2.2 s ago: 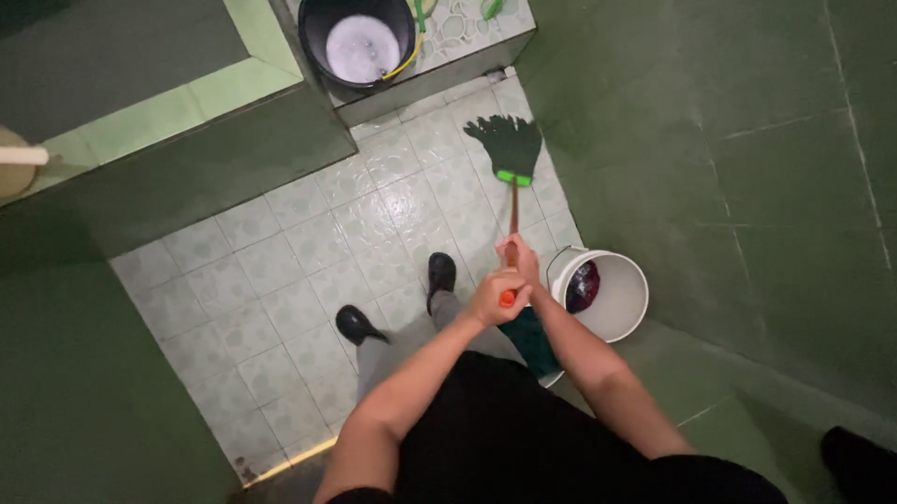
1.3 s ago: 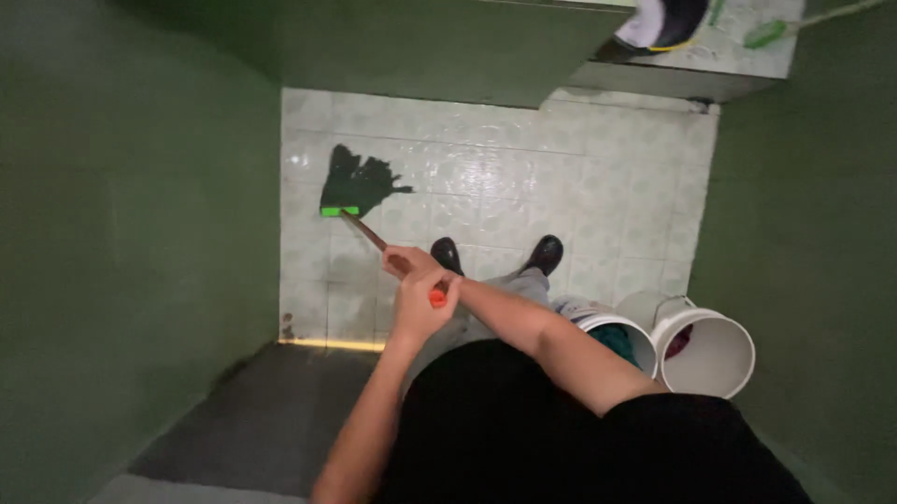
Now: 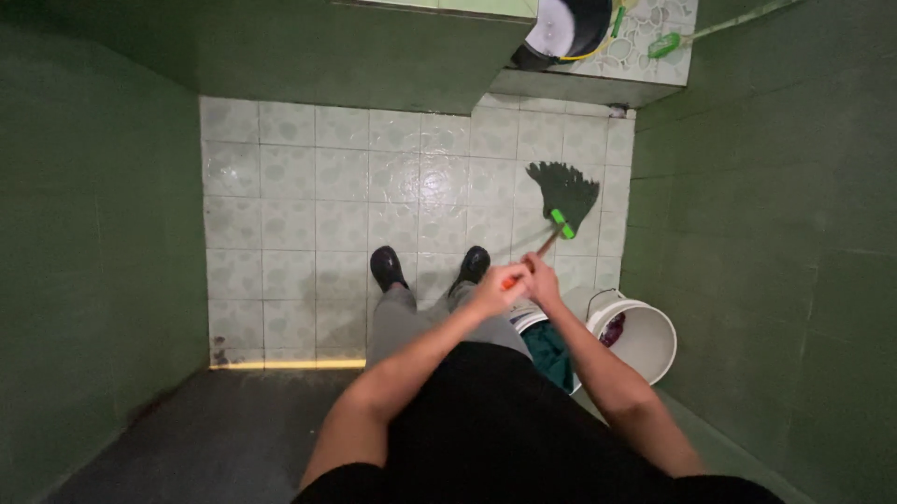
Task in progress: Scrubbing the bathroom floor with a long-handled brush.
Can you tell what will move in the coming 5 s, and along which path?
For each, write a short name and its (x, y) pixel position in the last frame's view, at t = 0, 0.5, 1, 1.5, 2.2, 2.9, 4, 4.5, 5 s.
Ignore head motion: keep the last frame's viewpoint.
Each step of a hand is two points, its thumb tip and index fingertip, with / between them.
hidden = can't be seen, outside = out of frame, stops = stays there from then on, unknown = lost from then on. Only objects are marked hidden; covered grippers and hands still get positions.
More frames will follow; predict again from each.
green mop with long wooden handle: (555, 232) (354, 235) (226, 258) (428, 178) (544, 207) (251, 248) (564, 220) (477, 225) (261, 266)
left hand: (527, 282)/(529, 283) (368, 274)/(371, 287) (345, 323)/(347, 322) (535, 331)/(528, 326) (530, 282)/(518, 279) (340, 296)/(336, 298) (584, 329)/(593, 285) (402, 249)/(402, 265) (355, 309)/(341, 310)
right hand: (514, 266)/(523, 262) (354, 278)/(353, 271) (303, 304)/(305, 297) (472, 265)/(476, 258) (507, 247)/(516, 242) (289, 297)/(289, 287) (576, 257)/(581, 255) (412, 262)/(417, 257) (285, 324)/(281, 307)

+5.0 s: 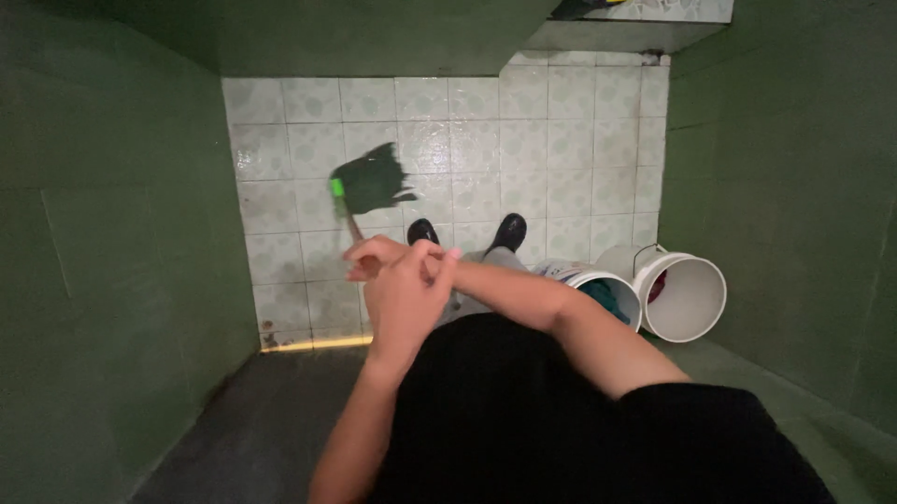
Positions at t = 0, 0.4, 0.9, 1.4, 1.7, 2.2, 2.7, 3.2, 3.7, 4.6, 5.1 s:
green mop with long wooden handle: (348, 214) (379, 217) (614, 214) (664, 200) (601, 168) (383, 179) (464, 149) (652, 172) (569, 147) (386, 154) (598, 148)
left hand: (449, 248)/(433, 251) (381, 280)/(380, 255) (541, 230)/(532, 231) (602, 221)/(607, 224) (537, 179)/(535, 204) (485, 222)/(477, 223) (537, 243)/(536, 238) (603, 230)/(609, 226) (499, 204)/(510, 207) (438, 231)/(427, 224) (547, 189)/(538, 189)
right hand: (364, 275)/(359, 259) (363, 294)/(355, 283) (515, 247)/(518, 244) (566, 224)/(575, 222) (507, 196)/(518, 194) (398, 237)/(408, 229) (466, 236)/(476, 230) (578, 222)/(587, 219) (490, 202)/(496, 189) (391, 251)/(390, 242) (507, 205)/(513, 197)

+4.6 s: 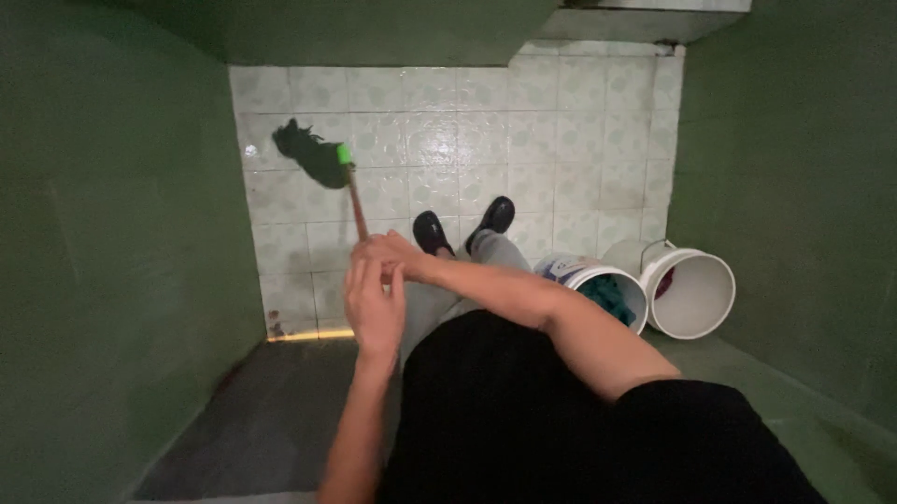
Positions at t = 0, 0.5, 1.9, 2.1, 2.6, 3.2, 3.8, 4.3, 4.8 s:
green mop with long wooden handle: (352, 186) (574, 168) (615, 166) (620, 190) (594, 313) (461, 377) (651, 332) (786, 264) (673, 364)
left hand: (401, 267)/(389, 260) (517, 216)/(508, 217) (631, 213)/(627, 208) (613, 226)/(608, 219) (594, 296)/(589, 294) (490, 356)/(485, 355) (684, 285)/(677, 291) (707, 287)/(709, 295) (602, 353)/(605, 354)
right hand: (367, 280)/(366, 269) (487, 227)/(493, 218) (572, 185)/(574, 186) (566, 203)/(574, 203) (556, 276)/(557, 277) (458, 325)/(461, 325) (636, 258)/(635, 267) (695, 230)/(693, 238) (605, 312)/(601, 322)

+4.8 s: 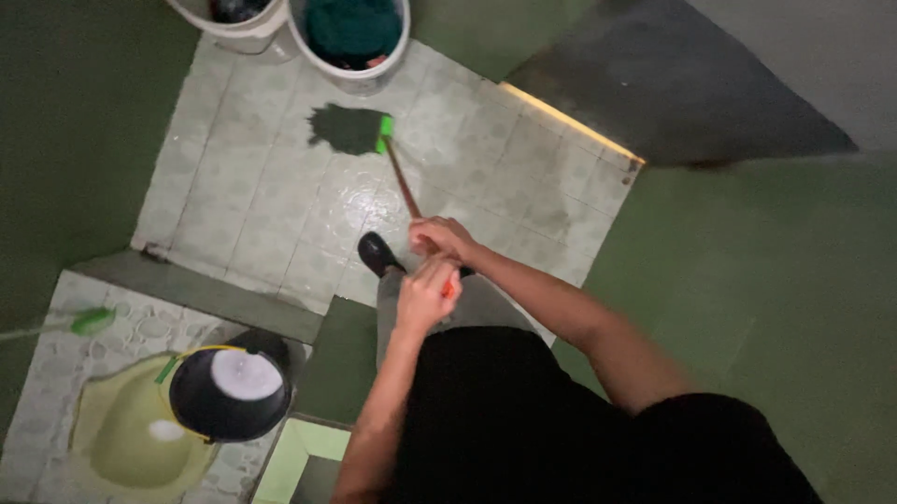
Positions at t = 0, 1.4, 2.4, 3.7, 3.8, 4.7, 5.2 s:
green mop with long wooden handle: (394, 162) (472, 123) (587, 181) (289, 228) (251, 234) (434, 244) (552, 281)
left hand: (454, 271)/(452, 265) (453, 205)/(457, 208) (616, 267)/(617, 248) (312, 305)/(322, 306) (303, 316)/(312, 316) (407, 232)/(400, 227) (486, 259)/(470, 267)
right hand: (415, 253)/(425, 242) (433, 184)/(433, 179) (568, 247)/(569, 244) (294, 291)/(296, 280) (269, 293)/(277, 288) (399, 267)/(403, 261) (485, 279)/(495, 279)

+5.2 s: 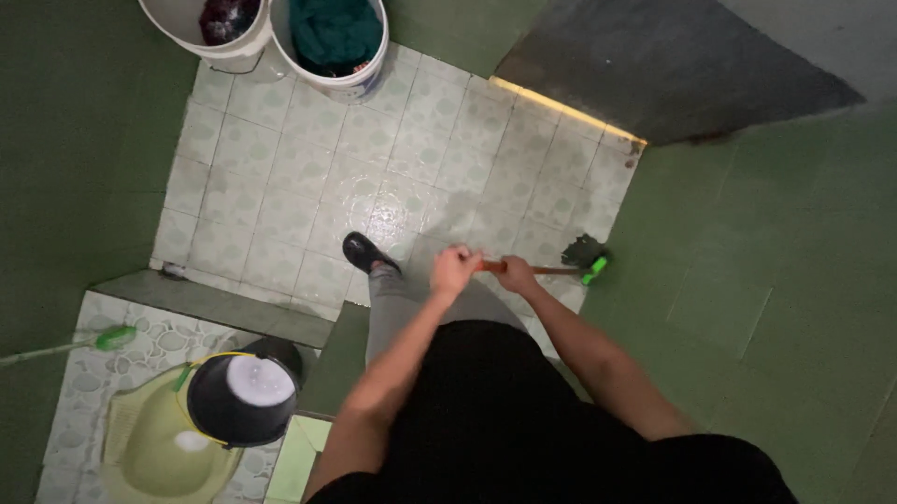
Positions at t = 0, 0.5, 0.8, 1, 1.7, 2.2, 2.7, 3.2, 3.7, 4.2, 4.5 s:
green mop with long wooden handle: (555, 270) (421, 229) (277, 220) (236, 210) (367, 231) (528, 272) (449, 271) (210, 254) (207, 228) (402, 245) (486, 260)
left hand: (483, 252)/(467, 261) (350, 230)/(342, 251) (330, 272)/(323, 284) (374, 286)/(360, 281) (433, 267)/(422, 277) (456, 273)/(454, 284) (359, 276)/(352, 283) (255, 346)/(239, 345) (301, 318)/(297, 324) (442, 272)/(428, 283) (467, 252)/(466, 261)
right hand: (489, 271)/(500, 270) (367, 241)/(376, 239) (298, 254)/(310, 250) (302, 260)/(294, 247) (406, 268)/(409, 264) (472, 284)/(483, 276) (381, 270)/(397, 265) (238, 289)/(242, 277) (277, 278)/(278, 272) (434, 270)/(437, 264) (470, 265)/(477, 256)

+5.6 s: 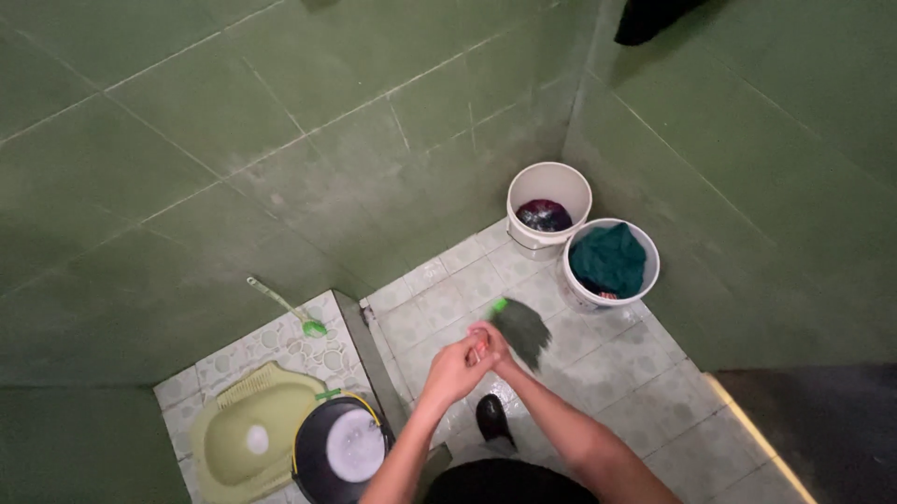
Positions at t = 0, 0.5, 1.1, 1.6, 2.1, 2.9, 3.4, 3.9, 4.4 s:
green mop with long wooden handle: (498, 318) (461, 274) (450, 277) (425, 432) outside outside (386, 327) (387, 443) outside
left hand: (499, 359)/(485, 352) (483, 309)/(481, 317) (498, 298)/(507, 303) (458, 427)/(462, 425) outside outside (454, 362)/(453, 363) (489, 499)/(486, 503) outside
right hand: (482, 337)/(474, 327) (465, 306)/(464, 314) (482, 319)/(478, 311) (468, 435)/(463, 435) outside outside (437, 348)/(434, 344) (459, 460)/(457, 450) outside

